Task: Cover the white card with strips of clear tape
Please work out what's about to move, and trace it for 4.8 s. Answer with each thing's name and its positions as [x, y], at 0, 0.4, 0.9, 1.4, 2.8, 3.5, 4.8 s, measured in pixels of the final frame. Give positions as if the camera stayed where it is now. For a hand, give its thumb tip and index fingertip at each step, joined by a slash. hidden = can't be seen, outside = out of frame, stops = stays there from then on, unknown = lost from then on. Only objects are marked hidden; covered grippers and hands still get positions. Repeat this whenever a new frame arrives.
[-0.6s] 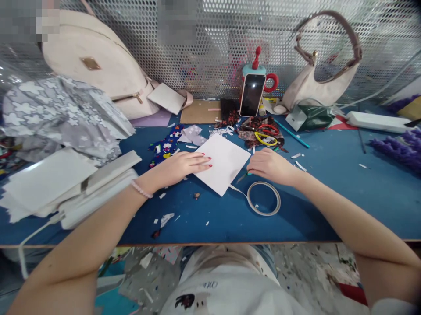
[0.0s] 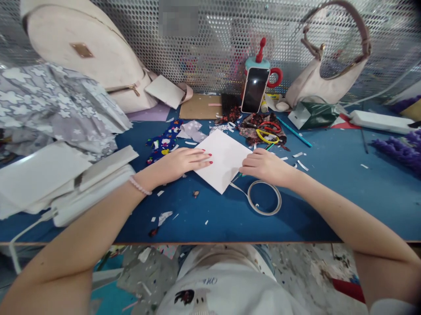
green craft knife: [253, 163] [249, 164] [245, 157] [246, 157] [260, 158] [275, 147] [283, 146]
left hand: [192, 163]/[211, 165] [189, 164]/[211, 165] [214, 191]/[227, 183] [216, 188]/[226, 185] [227, 192]/[234, 182] [236, 181]/[237, 182] [196, 153]/[196, 153]
right hand: [242, 172]/[242, 172] [242, 166]/[241, 172] [235, 171]/[240, 174] [233, 171]/[241, 174] [246, 171]/[241, 166] [267, 146]/[268, 148] [237, 182]/[241, 188]

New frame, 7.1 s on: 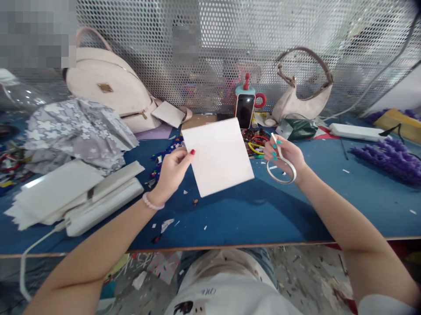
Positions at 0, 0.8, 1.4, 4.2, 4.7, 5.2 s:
white square card: [218, 157] [245, 194] stops
thin roll of tape: [281, 170] [277, 193] [268, 199] [257, 189] stops
left hand: [194, 152]/[191, 166] [223, 192]/[220, 195] [225, 193]/[227, 196] [222, 193]/[222, 197] [222, 194]/[222, 198] [221, 191]/[219, 195]
right hand: [273, 141]/[277, 146] [250, 193]/[251, 189] [244, 199]/[242, 200] unknown

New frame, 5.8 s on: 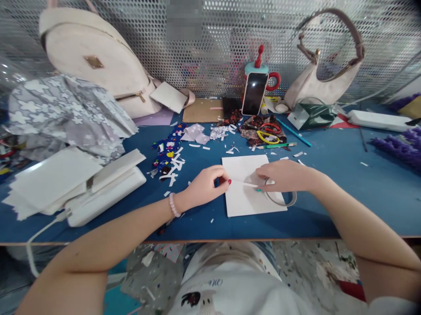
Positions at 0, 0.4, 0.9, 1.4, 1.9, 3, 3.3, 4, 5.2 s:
thin roll of tape: [280, 191] [285, 194] [295, 179] [296, 176] stops
left hand: [228, 181]/[225, 187] [226, 180]/[223, 185] [227, 181]/[223, 186] [228, 183]/[224, 189] [230, 183]/[230, 187] [224, 179]/[233, 180] [219, 180]/[228, 181] [215, 182]/[223, 180] [215, 182]/[225, 180]
right hand: [258, 187]/[264, 183] [275, 181]/[278, 182] [298, 166]/[300, 169] [298, 170]/[296, 167] [282, 168]/[281, 172] [245, 169]/[243, 171] [241, 168]/[239, 170] [237, 165]/[234, 168] [236, 165]/[234, 166]

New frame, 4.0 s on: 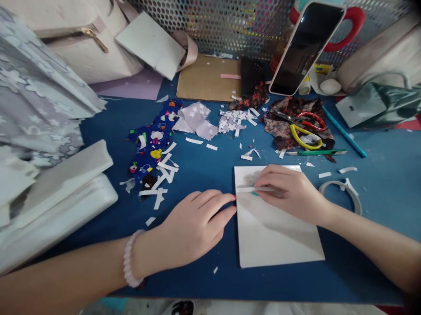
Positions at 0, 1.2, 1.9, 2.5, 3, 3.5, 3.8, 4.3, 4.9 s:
right hand: [260, 189]/[256, 192] [258, 186]/[255, 189] [258, 187]/[255, 190] [258, 186]/[255, 188] [261, 187]/[246, 190] [258, 188]/[248, 190] [259, 188]/[251, 190] [262, 188]/[252, 191] [268, 195]/[257, 196]

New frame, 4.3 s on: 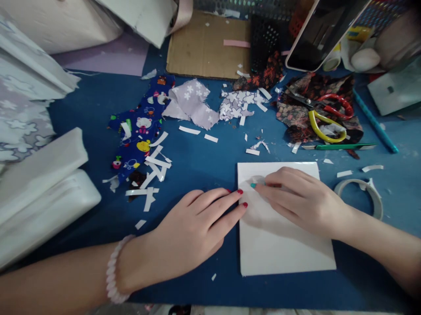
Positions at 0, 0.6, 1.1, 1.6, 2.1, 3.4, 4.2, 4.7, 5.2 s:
white square card: [285, 217] [288, 223] [288, 229] [288, 227] [288, 224] [287, 223] [289, 222] [290, 228] [292, 229]
left hand: [226, 222]/[244, 208] [229, 226]/[246, 209] [228, 228]/[248, 212] [227, 229]/[247, 212] [224, 230]/[240, 216] [225, 228]/[242, 214] [225, 229]/[243, 215] [232, 238]/[246, 229] [235, 237]/[253, 226]
right hand: [271, 191]/[258, 193] [279, 202]/[264, 200] [287, 218]/[265, 220] [281, 216]/[270, 218] [285, 223]/[270, 223] [291, 212]/[275, 212] [288, 210]/[273, 211] [278, 207]/[282, 208] [289, 218]/[304, 239]

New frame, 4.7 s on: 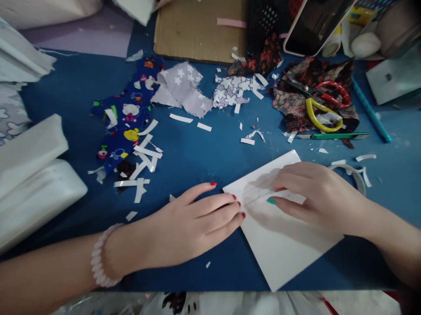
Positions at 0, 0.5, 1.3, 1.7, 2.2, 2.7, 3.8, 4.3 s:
left hand: [226, 227]/[241, 218] [229, 226]/[247, 215] [227, 224]/[249, 214] [225, 225]/[245, 214] [223, 226]/[245, 215] [224, 224]/[246, 213] [248, 209]/[260, 206] [241, 207]/[259, 206]
right hand: [273, 195]/[276, 197] [283, 206]/[297, 225] [278, 188]/[280, 202] [276, 188]/[275, 200] [276, 187]/[274, 198] [276, 188]/[272, 197] [284, 188]/[286, 197] [288, 183]/[294, 192]

